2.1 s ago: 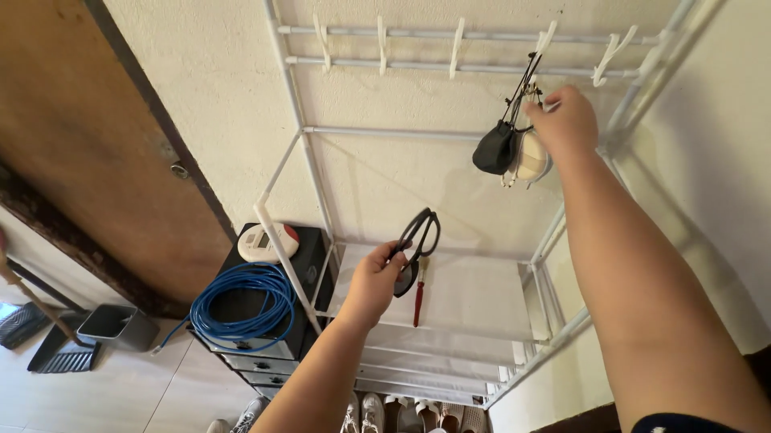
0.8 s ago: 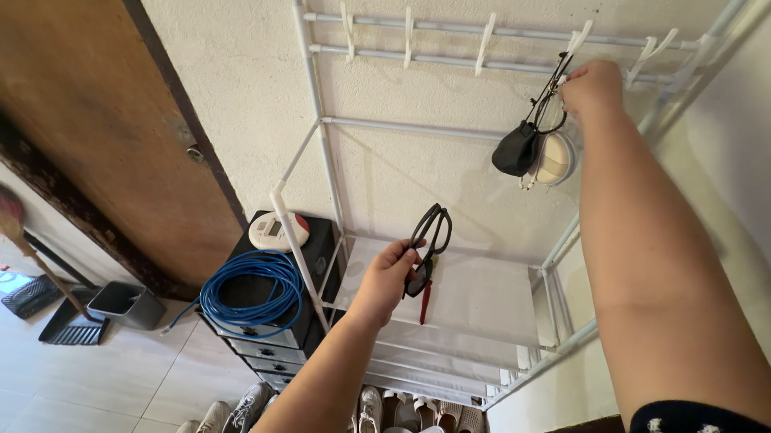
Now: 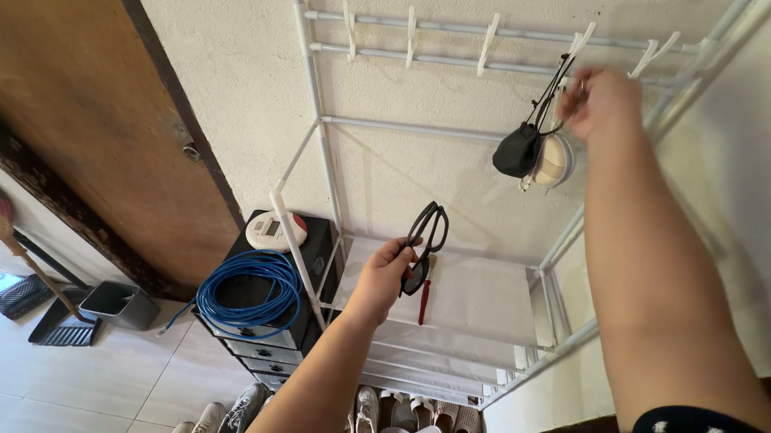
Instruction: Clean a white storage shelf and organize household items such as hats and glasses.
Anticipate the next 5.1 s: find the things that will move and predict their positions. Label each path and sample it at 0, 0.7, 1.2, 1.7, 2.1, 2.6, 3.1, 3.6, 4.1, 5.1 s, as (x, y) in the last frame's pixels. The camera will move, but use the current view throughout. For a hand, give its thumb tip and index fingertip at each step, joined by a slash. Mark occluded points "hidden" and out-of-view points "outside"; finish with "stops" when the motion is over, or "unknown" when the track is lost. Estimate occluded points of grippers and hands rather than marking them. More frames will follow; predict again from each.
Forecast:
black-framed glasses: (424, 245) (420, 249) (412, 250) (369, 246) (383, 257) (401, 251) (439, 263) (428, 257) (427, 254) (443, 265)
black drawstring pouch: (517, 152) (528, 138) (556, 102) (434, 267) (397, 336) (418, 310) (441, 318) (408, 330) (425, 317) (418, 334)
round beige pouch with necklace and bracelet: (552, 160) (552, 160) (552, 160) (552, 160) (552, 160) (552, 160) (552, 160) (550, 153) (556, 151) (592, 259)
small metal key ring: (578, 91) (589, 82) (598, 74) hidden hidden hidden hidden (588, 131) (584, 128) (673, 228)
left hand: (410, 250)/(422, 242) (407, 253)/(419, 244) (403, 252)/(400, 233) (370, 266)/(373, 249) (395, 271)/(391, 277) (415, 276)/(406, 264) (436, 280)/(436, 294) (425, 274)/(425, 290) (424, 271)/(426, 288) (436, 283)/(441, 299)
right hand: (587, 83)/(581, 74) (566, 83)/(564, 93) (594, 31)/(590, 48) (443, 243)/(445, 254) (407, 290)/(410, 299) (422, 281)/(421, 285) (450, 286)/(449, 288) (573, 102)/(580, 104) (571, 102)/(577, 110) (654, 180)/(652, 190)

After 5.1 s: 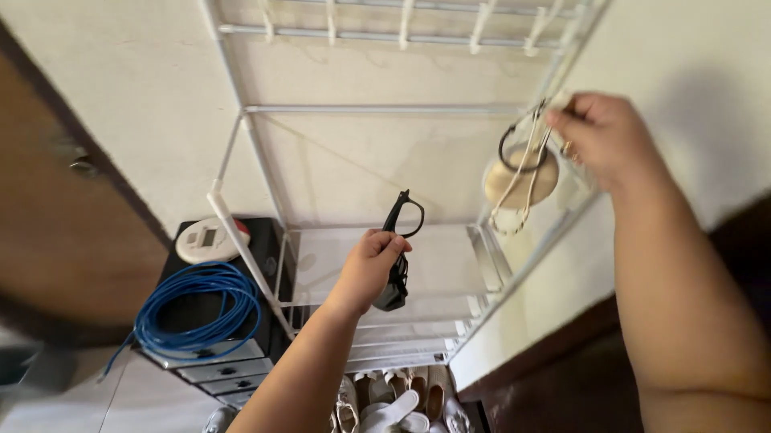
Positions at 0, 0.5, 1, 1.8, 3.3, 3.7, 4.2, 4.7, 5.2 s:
black-framed glasses: (402, 221) (448, 265) outside hidden outside outside outside outside outside
black drawstring pouch: (393, 289) (414, 327) outside hidden hidden hidden hidden hidden hidden
round beige pouch with necklace and bracelet: (520, 176) (510, 340) outside hidden outside outside outside outside hidden
small metal key ring: (567, 149) (584, 344) hidden hidden hidden hidden hidden hidden outside
left hand: (400, 238)/(406, 252) (443, 288)/(448, 296) outside unknown
right hand: (549, 114)/(549, 123) (578, 294)/(573, 293) outside unknown

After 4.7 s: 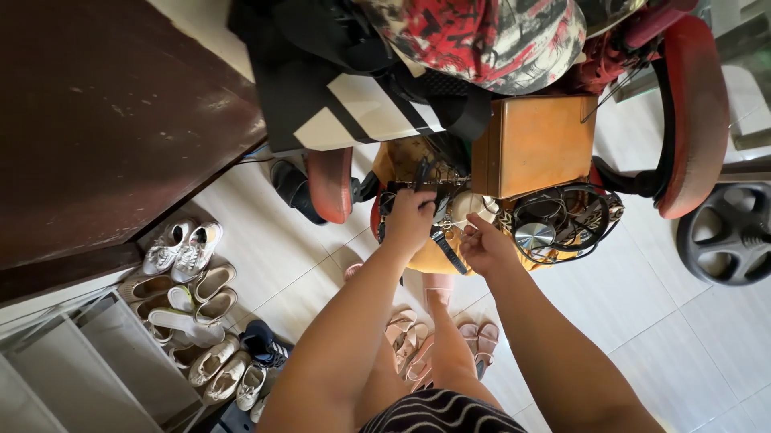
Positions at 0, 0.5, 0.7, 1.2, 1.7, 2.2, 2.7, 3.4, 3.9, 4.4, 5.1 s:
black-framed glasses: (423, 178) (344, 263) (259, 339) outside hidden hidden hidden hidden hidden outside outside
small metal key ring: hidden (370, 284) (309, 348) outside outside hidden hidden hidden hidden hidden hidden
left hand: (430, 205)/(433, 197) (361, 298)/(354, 295) (281, 374)/(274, 376) outside unknown
right hand: (473, 217)/(469, 219) (387, 282)/(375, 267) (319, 348)/(308, 338) outside outside unknown

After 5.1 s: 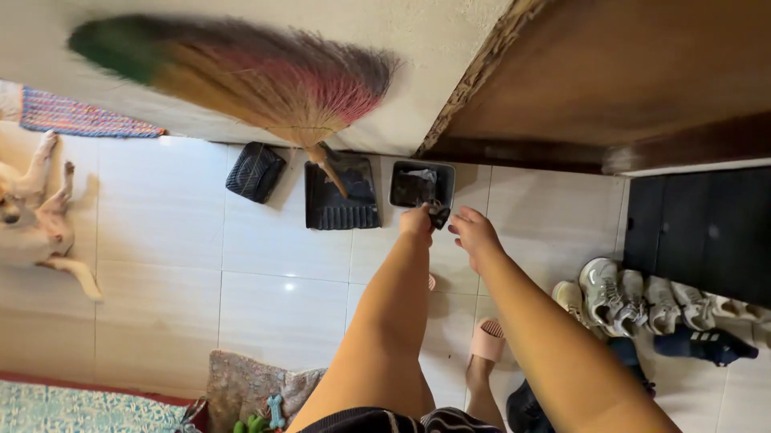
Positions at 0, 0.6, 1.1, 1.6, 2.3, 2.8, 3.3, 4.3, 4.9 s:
left hand: (428, 200)/(430, 207) (450, 210)/(450, 215) (619, 307)/(588, 274) outside outside outside outside unknown
right hand: (453, 217)/(460, 208) (469, 234)/(464, 229) (620, 329)/(599, 300) outside outside outside outside outside outside

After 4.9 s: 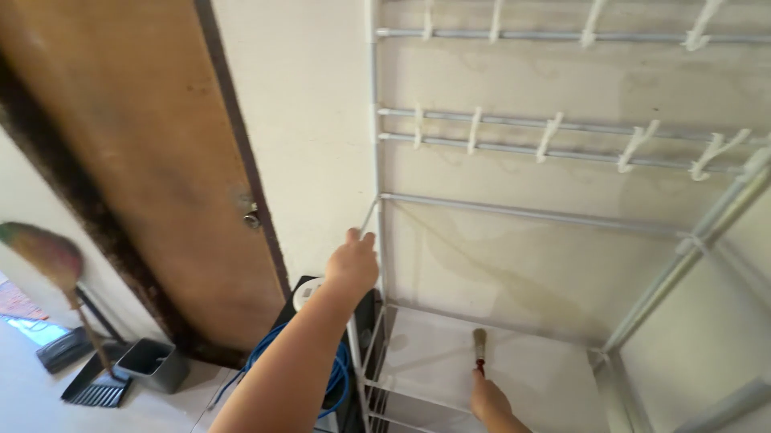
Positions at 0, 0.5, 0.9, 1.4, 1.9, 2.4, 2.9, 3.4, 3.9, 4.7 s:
red-handled paintbrush: (479, 354) (626, 371) outside (730, 396) (719, 401) (718, 414) (616, 298) (480, 37) (432, 16) (404, 54)
white storage rack with hooks: (512, 277) (512, 277) (543, 296) (529, 290) (510, 293) (513, 295) (502, 273) stops
left hand: (373, 256)/(370, 237) (362, 254)/(355, 241) (364, 266)/(361, 267) (364, 269)/(369, 284) (374, 269)/(378, 278) (383, 264)/(366, 260) (390, 245)/(371, 223) (403, 208)/(388, 174) (425, 171)/(417, 121) (427, 170)/(427, 115)
right hand: (475, 383)/(474, 370) (630, 379)/(628, 373) (770, 388)/outside (753, 353)/(760, 349) (750, 361)/(754, 352) (748, 366)/(761, 361) (652, 256)/(629, 262) (478, 57)/(480, 34) (428, 38)/(431, 9) (403, 65)/(402, 43)

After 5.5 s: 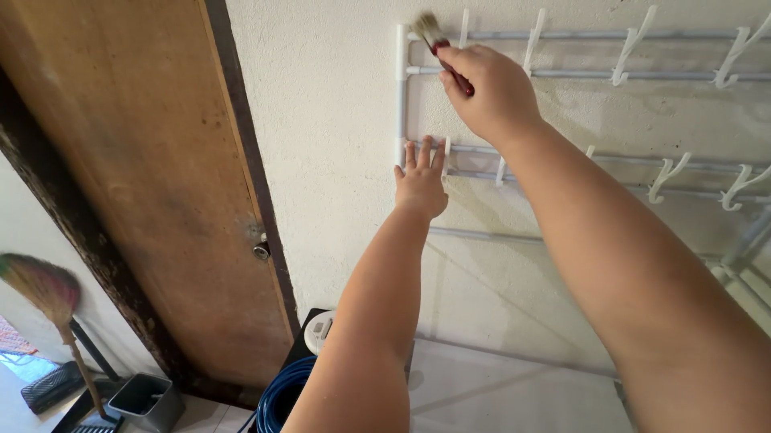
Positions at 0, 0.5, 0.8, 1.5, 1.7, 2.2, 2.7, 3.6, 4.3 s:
red-handled paintbrush: (442, 52) (442, 67) (486, 51) (510, 32) (505, 50) (511, 70) (527, 69) (630, 64) (620, 85)
right hand: (445, 70)/(444, 54) (426, 96)/(433, 82) (485, 65)/(485, 61) (516, 40)/(514, 41) (508, 51)/(507, 50) (499, 98)/(499, 83) (512, 98)/(516, 81) (602, 83)/(604, 66) (604, 105)/(608, 96)

